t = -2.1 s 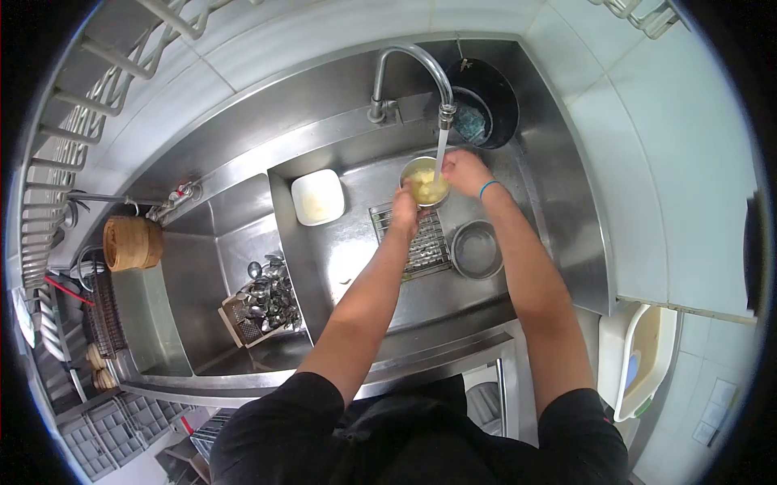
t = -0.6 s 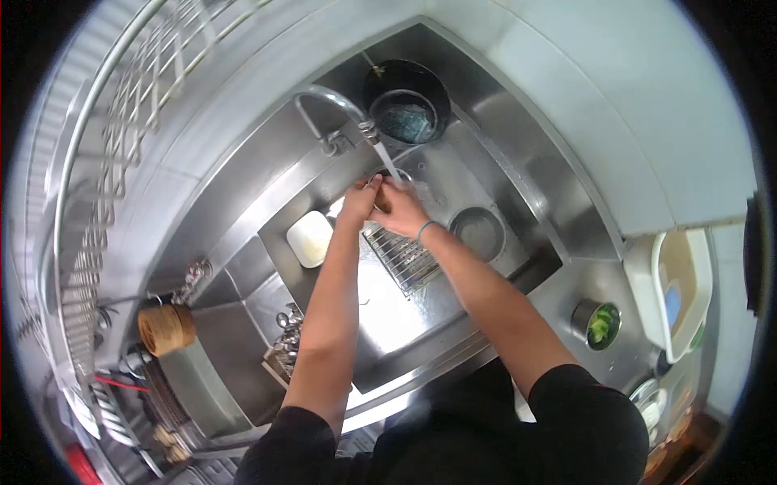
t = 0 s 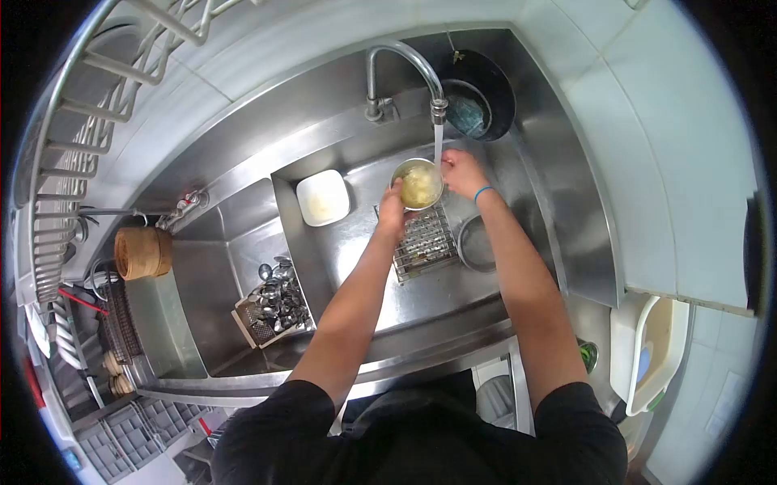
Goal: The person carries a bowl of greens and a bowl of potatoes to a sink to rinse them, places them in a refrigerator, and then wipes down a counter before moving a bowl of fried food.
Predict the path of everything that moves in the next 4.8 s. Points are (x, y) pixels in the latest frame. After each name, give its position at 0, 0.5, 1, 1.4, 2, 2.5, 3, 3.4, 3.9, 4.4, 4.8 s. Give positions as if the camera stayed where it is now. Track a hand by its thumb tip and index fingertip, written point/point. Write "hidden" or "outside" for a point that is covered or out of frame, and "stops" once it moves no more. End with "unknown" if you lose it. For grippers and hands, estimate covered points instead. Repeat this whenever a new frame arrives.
steel bowl of potatoes: (418, 184) (352, 236) (354, 269) (354, 284) (385, 304) (440, 354) (467, 448) outside (520, 432) (563, 352) (562, 349)
steel bowl of leafy greens: (585, 356) (585, 356) (585, 356) (585, 356) (585, 356) (579, 392) (487, 483) outside outside (524, 445) (465, 236)
left hand: (400, 178)/(404, 180) (327, 226)/(337, 226) (329, 258)/(346, 254) (332, 277)/(348, 270) (373, 289)/(380, 282) (443, 343)/(447, 334) (486, 450)/(482, 440) outside (528, 437)/(521, 421) (563, 342)/(559, 337) (415, 142)/(408, 108)
right hand: (443, 163)/(438, 162) (400, 128)/(401, 110) (398, 110)/(394, 116) (433, 200)/(433, 199) (566, 390)/(564, 391) (571, 397)/(570, 402) (476, 481)/outside outside outside (521, 454)/(527, 455) (483, 248)/(488, 258)

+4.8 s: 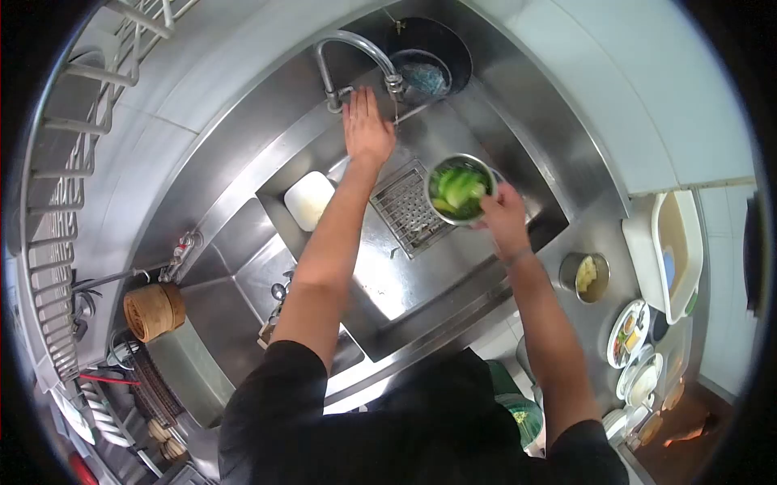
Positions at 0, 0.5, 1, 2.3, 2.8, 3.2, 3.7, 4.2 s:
steel bowl of leafy greens: (461, 189) (407, 143) (415, 140) (423, 133) (375, 167) (392, 150) (392, 158) (315, 209)
left hand: (385, 118)/(368, 88) (393, 134)/(408, 140) (396, 139)/(393, 133) (401, 130)/(408, 129) (413, 163)/(391, 147) (379, 142)/(381, 149) (380, 163)/(377, 157) (292, 215)/(302, 212)
right hand: (482, 196)/(490, 204) (421, 146)/(430, 147) (401, 171)/(404, 136) (415, 162)/(413, 132) (369, 190)/(363, 170) (386, 165)/(394, 137) (401, 147)/(403, 152) (351, 124)/(359, 106)

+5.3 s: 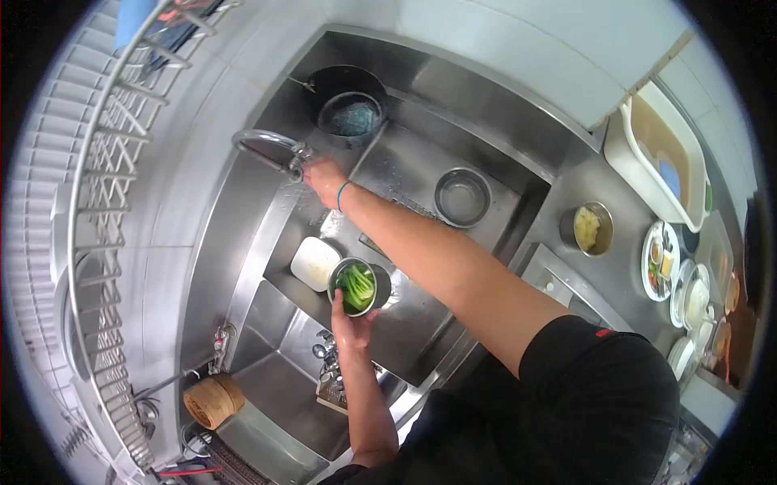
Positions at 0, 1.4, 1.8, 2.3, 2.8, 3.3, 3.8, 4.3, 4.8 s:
steel bowl of potatoes: (588, 229) (668, 320) (592, 461) outside outside outside outside outside outside
steel bowl of leafy greens: (357, 286) (583, 350) (612, 416) (608, 477) outside outside outside outside outside
left hand: (336, 291)/(350, 283) (596, 332)/(591, 335) (629, 406)/(618, 408) (621, 473)/(613, 472) (621, 484)/(615, 484) outside outside outside outside
right hand: (304, 173)/(299, 169) (662, 334)/(655, 336) (582, 472)/(576, 471) outside outside outside outside outside outside

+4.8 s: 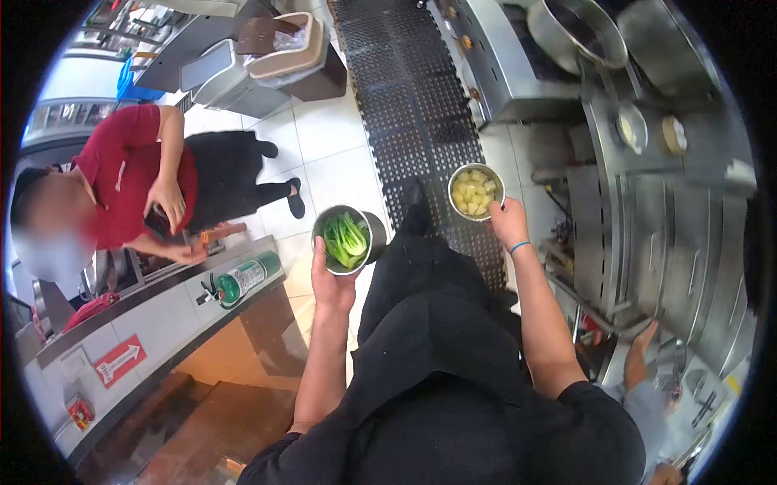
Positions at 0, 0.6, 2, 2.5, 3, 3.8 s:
steel bowl of potatoes: (476, 193) (374, 50) (112, 110) (92, 119) (93, 108) (84, 129)
steel bowl of leafy greens: (347, 239) (273, 109) (116, 143) (101, 128) hidden hidden
left hand: (317, 240)/(335, 226) (247, 116)/(264, 107) (109, 151)/(115, 149) (98, 129)/(103, 127) (96, 114)/(100, 110) (82, 136)/(84, 134)
right hand: (494, 202)/(493, 212) (390, 43)/(402, 51) (112, 99)/(118, 97) (93, 110)/(97, 106) (87, 102)/(92, 98) (78, 111)/(81, 107)

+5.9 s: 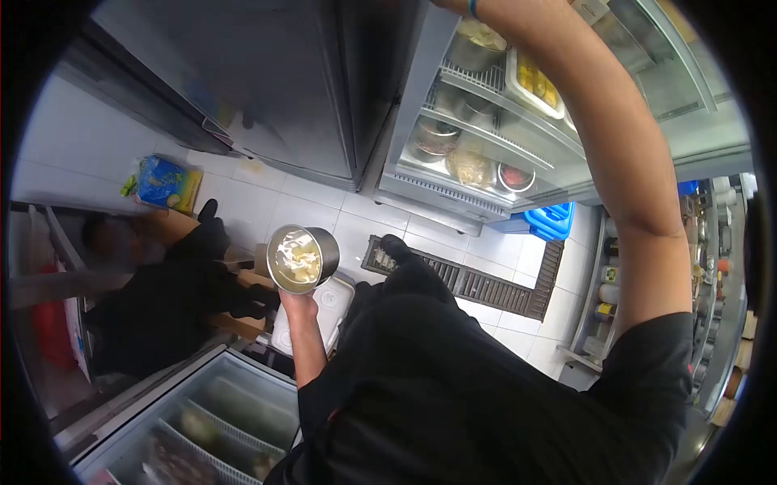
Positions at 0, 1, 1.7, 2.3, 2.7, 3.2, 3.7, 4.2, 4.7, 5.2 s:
steel bowl of potatoes: (301, 258) (345, 250) (364, 251) (436, 197) (475, 162) (665, 121) (660, 90) stops
steel bowl of leafy greens: hidden hidden hidden hidden hidden (461, 162) (472, 134) (583, 116) hidden hidden
glass refrigerator door: (534, 109) (623, 312) (654, 323) (665, 281) stops
left hand: (284, 266)/(289, 256) (326, 250)/(335, 243) (348, 253)/(355, 247) (415, 188)/(420, 185) (453, 153)/(456, 152) (457, 138)/(458, 146) (463, 116)/(468, 124) (571, 89)/(568, 106) (699, 110)/(684, 112) (572, 133)/(572, 149)

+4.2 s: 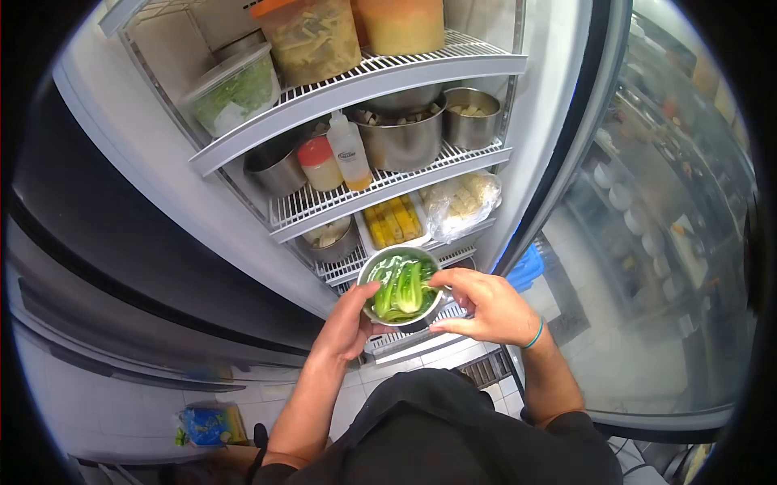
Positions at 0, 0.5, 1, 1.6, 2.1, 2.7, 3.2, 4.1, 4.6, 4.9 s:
steel bowl of leafy greens: (402, 286) (517, 93) (479, 17) (490, 28) (490, 28) hidden hidden hidden hidden hidden
glass refrigerator door: (649, 242) (649, 242) (649, 242) (621, 323) (640, 441) (376, 210) (358, 168) (325, 242) hidden hidden
left hand: (374, 284)/(392, 281) (437, 231)/(458, 201) (389, 332)/(412, 323) (436, 356)/(450, 357) (506, 438)/(516, 418) (343, 399)/(360, 396) (350, 347)/(346, 338) (520, 302)/(510, 302) (522, 290)/(512, 289) (506, 295)/(497, 297)
right hand: (434, 328)/(438, 287) (554, 117)/(580, 110) (484, 22)/(498, 27) unknown

